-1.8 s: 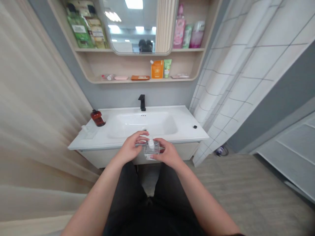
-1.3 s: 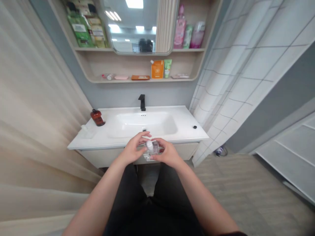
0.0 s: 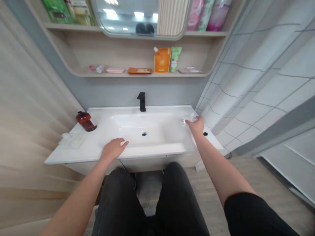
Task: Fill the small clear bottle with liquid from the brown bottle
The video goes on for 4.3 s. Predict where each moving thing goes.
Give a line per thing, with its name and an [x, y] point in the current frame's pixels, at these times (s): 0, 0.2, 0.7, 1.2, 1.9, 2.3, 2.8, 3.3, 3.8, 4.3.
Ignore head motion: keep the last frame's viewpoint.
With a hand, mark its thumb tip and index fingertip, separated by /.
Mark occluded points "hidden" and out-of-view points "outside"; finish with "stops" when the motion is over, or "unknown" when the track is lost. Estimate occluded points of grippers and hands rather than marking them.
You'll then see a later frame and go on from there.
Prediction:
clear square pump bottle: [73, 141] [73, 141] [73, 141] [73, 141] [94, 137] [143, 134] [145, 136] stops
white pump cap: [66, 136] [66, 136] [66, 136] [66, 136] [90, 136] [140, 132] [144, 132] [142, 133] stops
left hand: [128, 143]/[125, 142] [127, 142]/[125, 144] [127, 143]/[124, 144] [101, 139]/[97, 135] [103, 140]/[92, 135] [148, 135]/[142, 132] [147, 137]/[145, 133] [146, 135]/[141, 132] [142, 137]/[141, 132] [143, 137]/[142, 132]
right hand: [186, 121]/[195, 118] [185, 116]/[191, 115] [169, 124]/[171, 121] [157, 142]/[157, 140] [153, 141]/[157, 141] [157, 141]/[158, 137] [142, 143]/[144, 129] [141, 145]/[144, 132] stops

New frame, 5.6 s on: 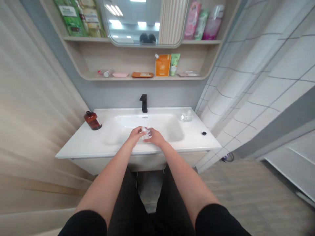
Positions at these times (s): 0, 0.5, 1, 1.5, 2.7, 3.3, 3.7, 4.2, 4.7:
white pump cap: [143, 130] [138, 130] hidden hidden hidden [85, 139] stops
brown bottle: [92, 121] [92, 121] [92, 121] [92, 121] hidden [135, 127] stops
left hand: [147, 133]/[146, 130] [143, 128]/[140, 133] unknown
right hand: [143, 142]/[147, 131] [144, 142]/[147, 130] [144, 136]/[151, 130] [144, 136]/[151, 129] [145, 135]/[151, 129] [146, 137]/[151, 130] [143, 138]/[149, 130] stops

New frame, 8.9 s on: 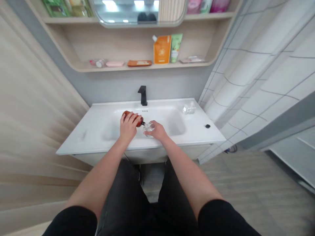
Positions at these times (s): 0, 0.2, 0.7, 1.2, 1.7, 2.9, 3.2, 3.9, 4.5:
brown bottle: [133, 119] [133, 119] [134, 117] [135, 117] [134, 116] [137, 113] [137, 111] [140, 108] [143, 105]
left hand: [136, 123]/[142, 116] [135, 123]/[142, 116] [136, 122]/[143, 115] [136, 122]/[144, 115] [136, 122]/[144, 115] [138, 119]/[147, 113] [139, 118]/[148, 113] [142, 116]/[152, 112] [147, 116]/[156, 111]

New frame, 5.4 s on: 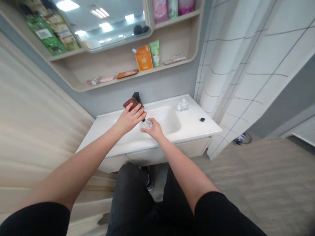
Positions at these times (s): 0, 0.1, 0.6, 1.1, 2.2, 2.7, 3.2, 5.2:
brown bottle: [134, 109] [135, 108] [135, 108] [135, 108] [85, 126] [88, 128] stops
left hand: [140, 118]/[148, 115] [140, 118]/[148, 115] [140, 118]/[148, 116] [140, 119]/[148, 116] [92, 126]/[78, 122] [94, 130]/[81, 124] [87, 136]/[77, 134] [143, 124]/[141, 124]

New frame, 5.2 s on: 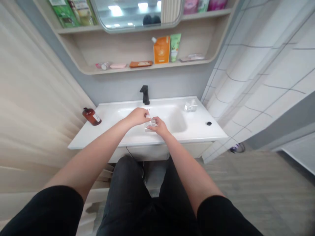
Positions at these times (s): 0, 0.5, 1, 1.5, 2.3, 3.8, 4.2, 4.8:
clear square pump bottle: [152, 125] [151, 125] [151, 125] [151, 125] [151, 125] [190, 110] [192, 111] [195, 113]
white pump cap: [149, 117] [148, 119] [148, 115] [149, 118] [150, 117] [192, 105] [194, 106] [197, 107]
left hand: [151, 119]/[149, 119] [149, 122]/[155, 117] [152, 120]/[151, 115] [153, 120]/[149, 119] [151, 122]/[149, 120] [129, 133]/[127, 135] stops

